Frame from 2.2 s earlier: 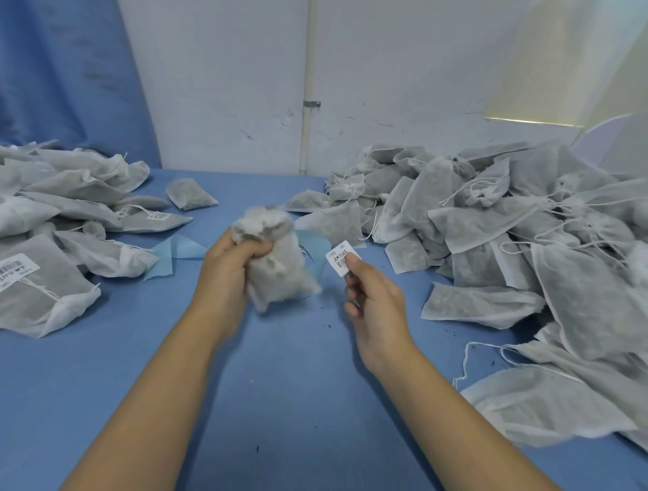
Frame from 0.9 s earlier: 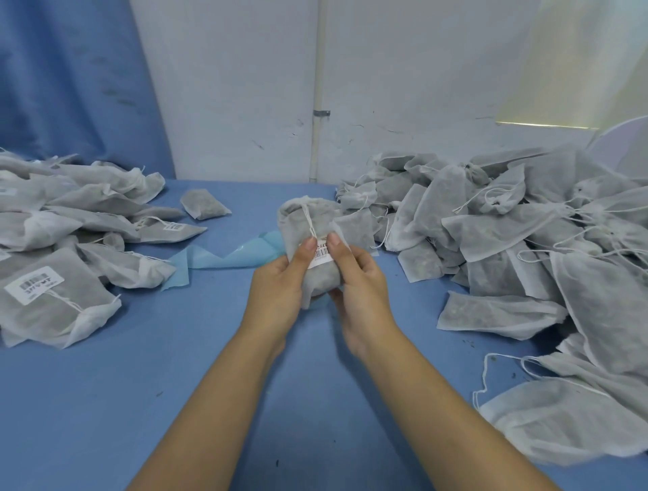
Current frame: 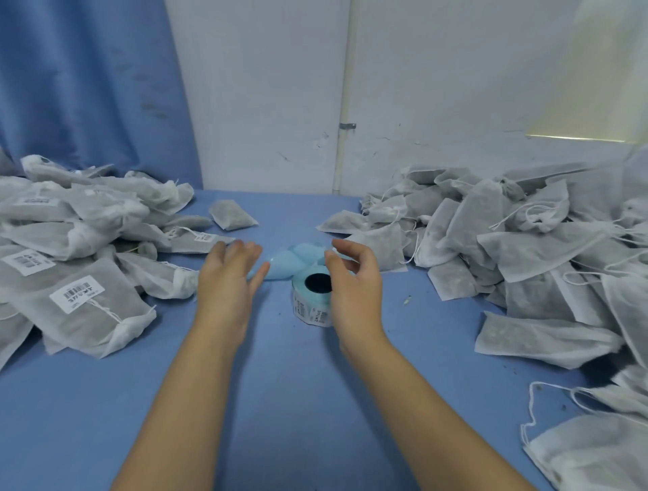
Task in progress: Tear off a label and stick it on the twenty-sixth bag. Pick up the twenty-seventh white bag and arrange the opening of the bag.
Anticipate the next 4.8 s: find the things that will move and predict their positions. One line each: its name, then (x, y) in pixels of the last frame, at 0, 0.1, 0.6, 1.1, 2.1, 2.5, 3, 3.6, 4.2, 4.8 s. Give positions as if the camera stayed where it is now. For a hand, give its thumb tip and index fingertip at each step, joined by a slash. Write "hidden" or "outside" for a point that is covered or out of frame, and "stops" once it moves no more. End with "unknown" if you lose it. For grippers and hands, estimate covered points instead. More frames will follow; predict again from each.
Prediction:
white drawstring mesh bag: (109, 210) (123, 218) (248, 253) stops
white drawstring mesh bag: (535, 252) (535, 252) (535, 252) (528, 250) (444, 265) (446, 288) (436, 296) (430, 289) (439, 292) (433, 289)
left hand: (250, 242)/(248, 238) (262, 250)/(261, 235) (376, 293)/(400, 286) (393, 303)/(418, 298) (375, 276)/(391, 268) (410, 304)/(424, 314) (407, 305)/(419, 316) (403, 318)/(411, 295) (408, 341)/(427, 317) (401, 313)/(394, 321)
right hand: (327, 250)/(331, 241) (338, 259)/(340, 247) (423, 285)/(437, 254) (487, 281)/(510, 254) (414, 287)/(410, 298) (423, 283)/(414, 299) (424, 291)/(405, 318) (419, 293)/(403, 308) (423, 308)/(419, 305) (427, 301)/(423, 311)

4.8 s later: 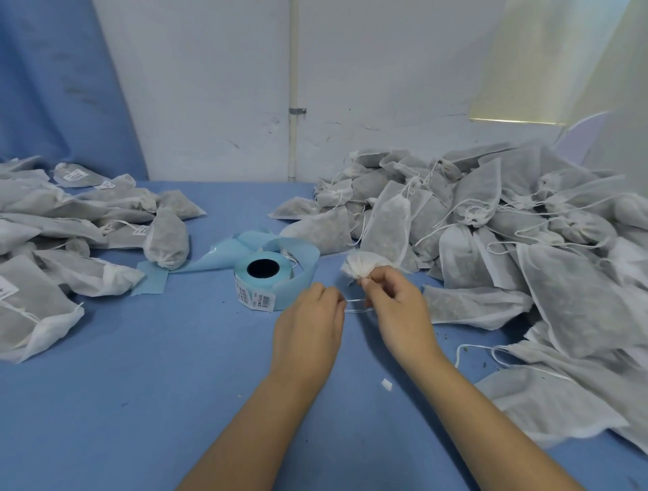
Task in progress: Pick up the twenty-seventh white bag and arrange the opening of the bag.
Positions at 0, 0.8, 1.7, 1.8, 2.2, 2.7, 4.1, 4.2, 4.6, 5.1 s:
white drawstring mesh bag: (369, 266) (357, 268) (350, 288) (351, 287) (351, 282) (353, 274) (350, 278) (351, 279) (348, 276) (343, 281)
left hand: (339, 291)/(335, 300) (358, 297)/(359, 299) (335, 282)/(340, 292) (333, 283)/(339, 293) (341, 288)/(352, 291) (346, 285)/(354, 292) (340, 306)/(355, 291) (343, 308)/(359, 291) (357, 303)/(357, 282) (350, 305)/(350, 285)
right hand: (364, 278)/(361, 289) (380, 306)/(366, 276) (350, 293)/(349, 288) (345, 298)/(338, 295) (347, 300)/(349, 305) (361, 279)/(354, 290) (377, 273)/(373, 277) (381, 273)/(375, 276) (381, 276)/(373, 277) (384, 277)/(380, 278)

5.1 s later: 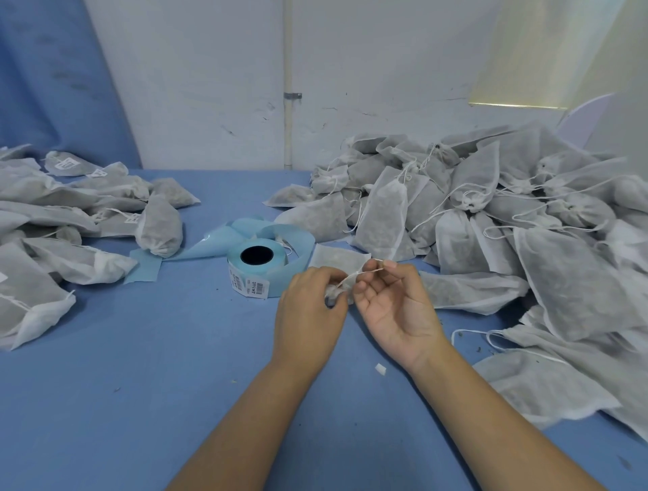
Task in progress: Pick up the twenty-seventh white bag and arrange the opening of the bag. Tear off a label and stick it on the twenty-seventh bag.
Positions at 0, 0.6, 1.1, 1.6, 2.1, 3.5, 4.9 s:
white drawstring mesh bag: (337, 266) (328, 254) (316, 258) (321, 262) (312, 255) (230, 283) (234, 280)
blue roll of barcode labels: (256, 268) (256, 268) (256, 268) (256, 268) (256, 268) (240, 257) (241, 249)
left hand: (344, 291)/(344, 271) (309, 258)/(315, 255) (274, 253)/(276, 232) (315, 273)/(318, 251) (321, 245)/(323, 251) (221, 292)/(204, 292) (223, 283)/(225, 275)
right hand: (379, 262)/(374, 263) (367, 271)/(374, 255) (334, 280)/(337, 279) (342, 273)/(338, 275) (333, 273)/(332, 273) (268, 265)/(268, 236) (271, 296)/(268, 295)

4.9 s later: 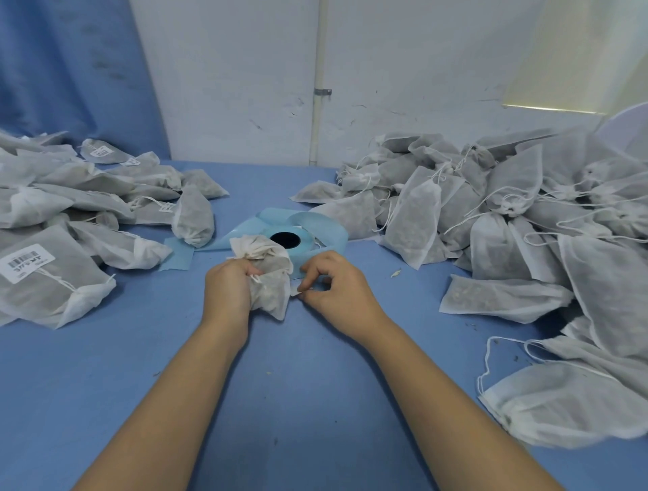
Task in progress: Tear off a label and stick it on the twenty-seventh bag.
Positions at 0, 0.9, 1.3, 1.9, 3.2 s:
white drawstring mesh bag: (265, 273) (291, 262) (308, 256) (345, 250) (220, 188)
white barcode label: (296, 288) (310, 289) (320, 288) (350, 272) (253, 179)
left hand: (255, 276)/(257, 267) (294, 256)/(297, 247) (316, 251)/(317, 243) (347, 266)/(348, 261) (288, 220)/(280, 211)
right hand: (302, 291)/(302, 290) (313, 283)/(324, 282) (308, 279)/(332, 271) (349, 257)/(340, 253) (364, 262)/(352, 261)

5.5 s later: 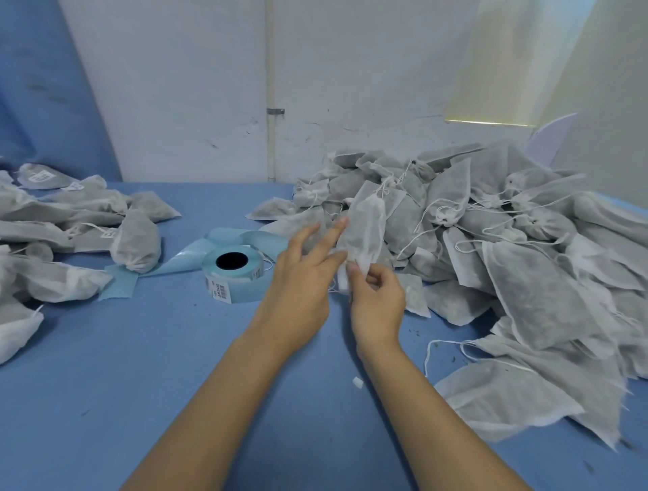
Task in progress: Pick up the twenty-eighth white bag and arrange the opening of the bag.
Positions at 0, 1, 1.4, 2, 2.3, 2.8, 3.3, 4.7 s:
white drawstring mesh bag: (362, 235) (336, 255) (347, 259) (345, 252) (322, 262) (313, 266) (326, 270) (297, 279)
left hand: (310, 272)/(344, 245) (321, 305)/(336, 280) (321, 310)/(340, 272) (310, 291)/(313, 296) (319, 291)/(317, 296) (317, 287)/(327, 279) (326, 290)/(330, 297) (327, 296)/(330, 303)
right hand: (351, 262)/(351, 267) (321, 282)/(315, 289) (340, 282)/(335, 283) (340, 268)/(334, 276) (341, 277)/(340, 294) (338, 291)/(330, 265) (344, 277)/(336, 263) (339, 282)/(334, 278)

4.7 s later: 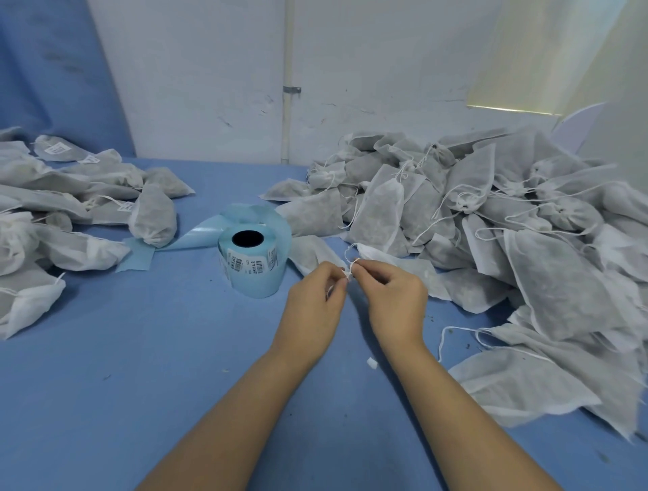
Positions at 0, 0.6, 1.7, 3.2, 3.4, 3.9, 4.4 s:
white drawstring mesh bag: (316, 257) (325, 260) (325, 253) (324, 253) (307, 242) (283, 246) (238, 243)
left hand: (343, 277)/(346, 285) (321, 261)/(324, 269) (334, 269)/(339, 274) (288, 240)/(291, 238) (261, 235)/(258, 231) (292, 235)/(252, 223) (245, 243)/(239, 222)
right hand: (355, 264)/(350, 260) (328, 276)/(323, 277) (356, 259)/(356, 261) (360, 253)/(369, 255) (334, 258)/(348, 259) (309, 255)/(318, 261) (293, 274)/(295, 247)

